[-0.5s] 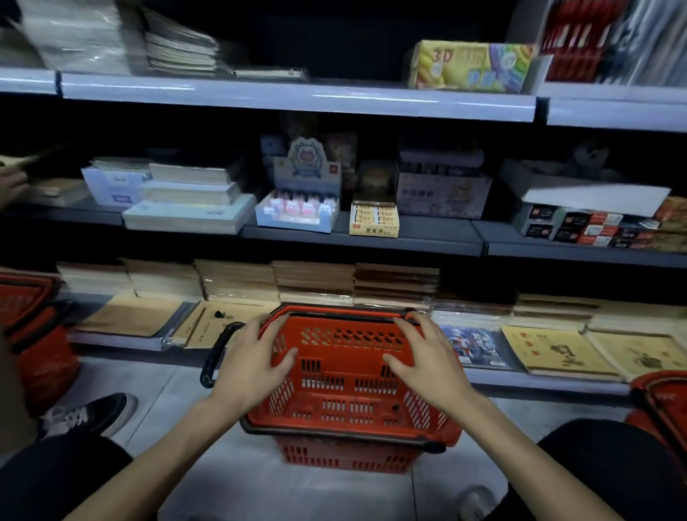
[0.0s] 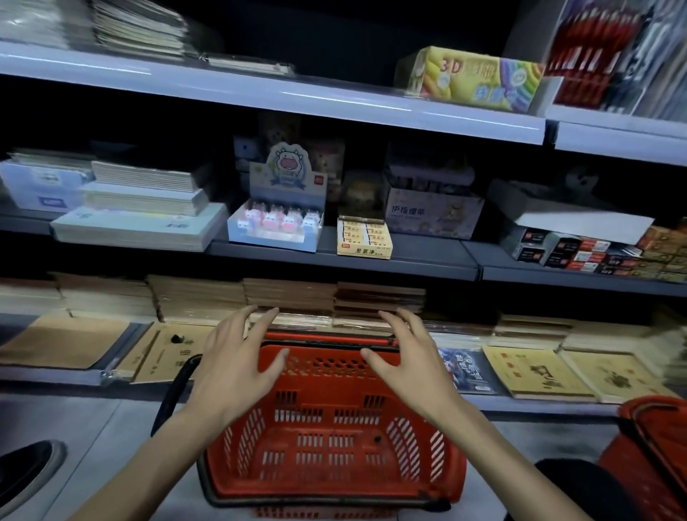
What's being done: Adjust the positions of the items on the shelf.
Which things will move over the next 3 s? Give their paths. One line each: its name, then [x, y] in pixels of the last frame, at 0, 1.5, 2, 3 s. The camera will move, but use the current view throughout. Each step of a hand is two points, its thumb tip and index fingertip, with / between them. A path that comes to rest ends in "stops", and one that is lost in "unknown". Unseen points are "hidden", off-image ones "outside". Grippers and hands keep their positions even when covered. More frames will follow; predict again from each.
left hand: [285, 346]/[272, 309] [295, 260]/[279, 232] [285, 272]/[275, 238] [350, 281]/[344, 238]
right hand: [365, 347]/[382, 310] [352, 251]/[348, 236] [324, 254]/[317, 235] [375, 273]/[378, 242]

